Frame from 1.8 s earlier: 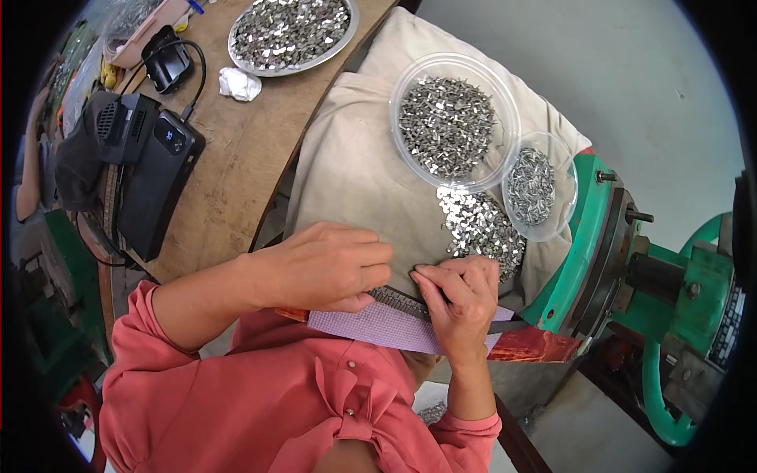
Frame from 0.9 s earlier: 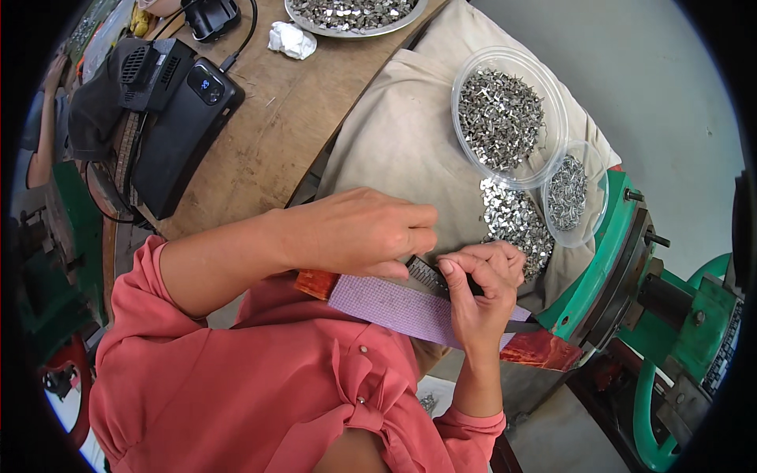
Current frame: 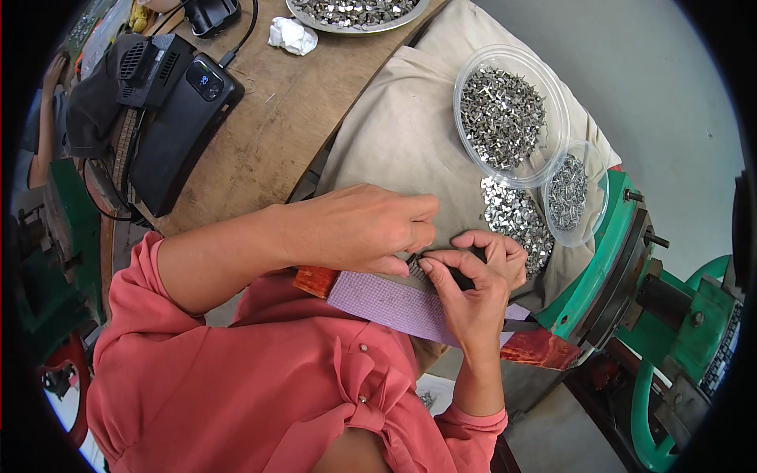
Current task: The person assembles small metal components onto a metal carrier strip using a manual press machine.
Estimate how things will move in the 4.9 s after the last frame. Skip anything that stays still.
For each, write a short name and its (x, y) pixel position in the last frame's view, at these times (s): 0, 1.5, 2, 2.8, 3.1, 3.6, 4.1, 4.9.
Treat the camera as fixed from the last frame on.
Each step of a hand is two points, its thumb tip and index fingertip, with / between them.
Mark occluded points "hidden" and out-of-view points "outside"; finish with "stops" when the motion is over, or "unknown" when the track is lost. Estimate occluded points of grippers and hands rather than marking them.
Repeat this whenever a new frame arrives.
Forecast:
right hand: (423, 268)/(434, 261) (435, 276)/(446, 270) (441, 283)/(450, 276) (449, 288)/(456, 282) (454, 292)/(461, 284) (453, 289)/(462, 285) (457, 297)/(464, 284) (465, 308)/(476, 296)

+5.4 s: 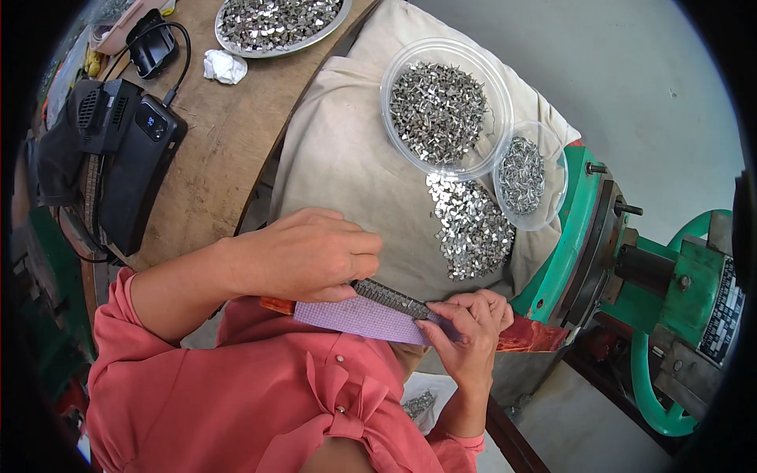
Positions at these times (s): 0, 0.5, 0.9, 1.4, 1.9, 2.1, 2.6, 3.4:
left hand: (344, 295)/(348, 272) (344, 299)/(346, 274) (345, 302)/(343, 273) (364, 276)/(342, 254) (369, 268)/(345, 249) stops
right hand: (421, 326)/(436, 309) (411, 318)/(414, 315) (409, 311)/(412, 306) (531, 194)/(538, 185) (518, 148)/(524, 148) (528, 151)/(535, 154) (537, 151)/(543, 151) (528, 147)/(533, 149)

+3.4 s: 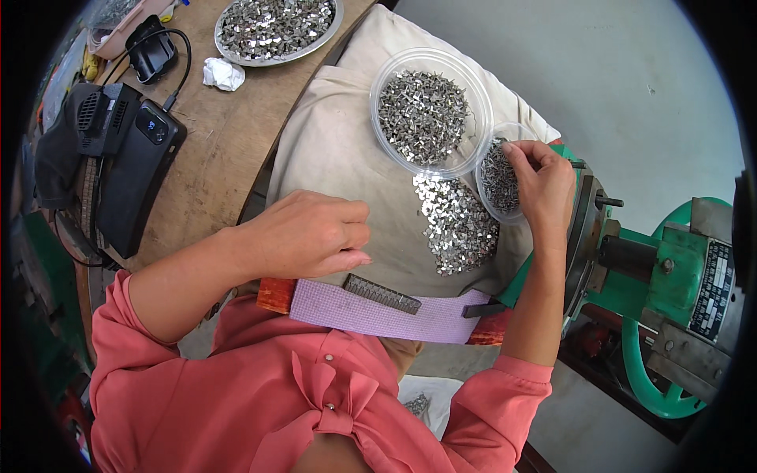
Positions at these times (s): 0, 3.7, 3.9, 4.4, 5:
right hand: (508, 148)/(513, 149) (448, 298)/(452, 295) (481, 277)/(486, 277) (522, 188)/(526, 180) (417, 267)/(424, 254)

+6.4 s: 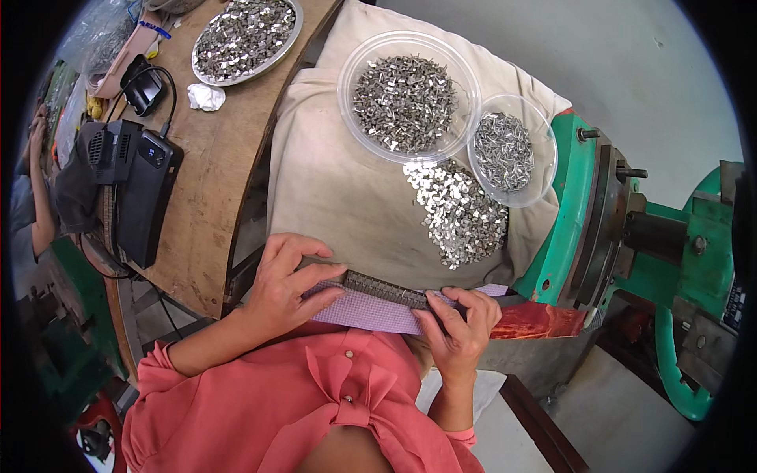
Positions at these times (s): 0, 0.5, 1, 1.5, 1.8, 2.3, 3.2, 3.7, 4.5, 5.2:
right hand: (415, 314)/(431, 294) (422, 305)/(436, 290) (429, 308)/(440, 291) (419, 300)/(427, 281) (415, 292)/(423, 282) (418, 288)/(422, 280) (428, 286)/(430, 276) (471, 303)/(481, 296) outside (528, 338)/(532, 327)

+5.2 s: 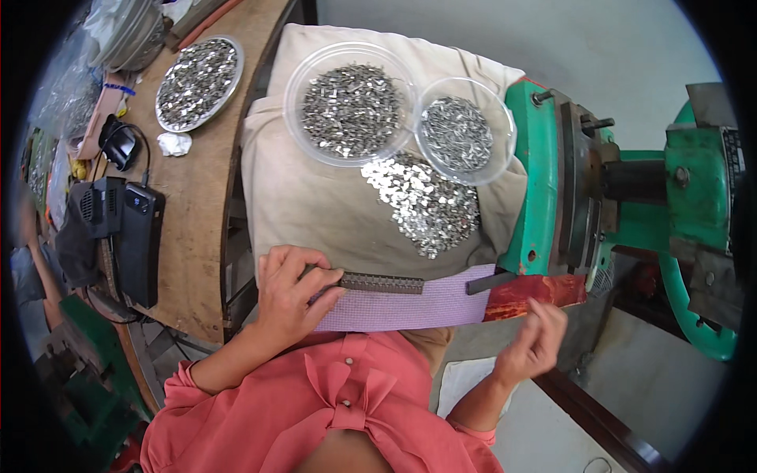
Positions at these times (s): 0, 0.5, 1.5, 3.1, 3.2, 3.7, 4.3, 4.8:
flat dark metal bar: (490, 281) (487, 283) (387, 284) (389, 285) (389, 289) (389, 297) (386, 289) (385, 285)
left hand: (336, 293)/(335, 277) (340, 291)/(338, 273) (340, 278)/(329, 277) (354, 291)/(341, 287) (353, 296)/(340, 292) (348, 309)/(353, 290) (347, 303)/(345, 283) (354, 291)/(343, 273)
right hand: (527, 315)/(528, 303) (488, 299)/(502, 278) (415, 297)/(417, 276) (424, 291)/(435, 270) (422, 295)/(434, 275) (419, 310)/(430, 295) (418, 303)/(432, 289) (420, 296)/(432, 278)

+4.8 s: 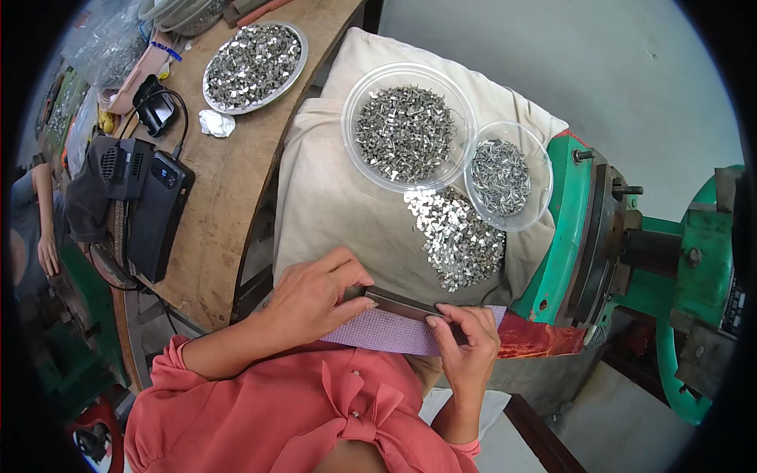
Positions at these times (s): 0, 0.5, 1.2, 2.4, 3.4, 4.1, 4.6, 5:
slotted metal carrier strip: (401, 304) (400, 301) (402, 302) (389, 316) (395, 308) (411, 309) stops
flat dark metal bar: (401, 307) (391, 299) (437, 297) (456, 270) (456, 270) (456, 270) (465, 269) (469, 276)
left hand: (368, 308)/(361, 288) (372, 311)/(362, 291) (370, 311)/(362, 290) (368, 327)/(360, 319) (373, 319)/(367, 298) (374, 316)/(366, 306) (370, 317)/(362, 310) (369, 319)/(365, 308)
right hand: (429, 323)/(444, 308) (413, 327)/(426, 306) (451, 317)/(463, 298) (395, 294)/(395, 289) (403, 303)/(404, 294) (451, 310)/(454, 296) (479, 306)/(490, 283) (478, 304)/(491, 288)

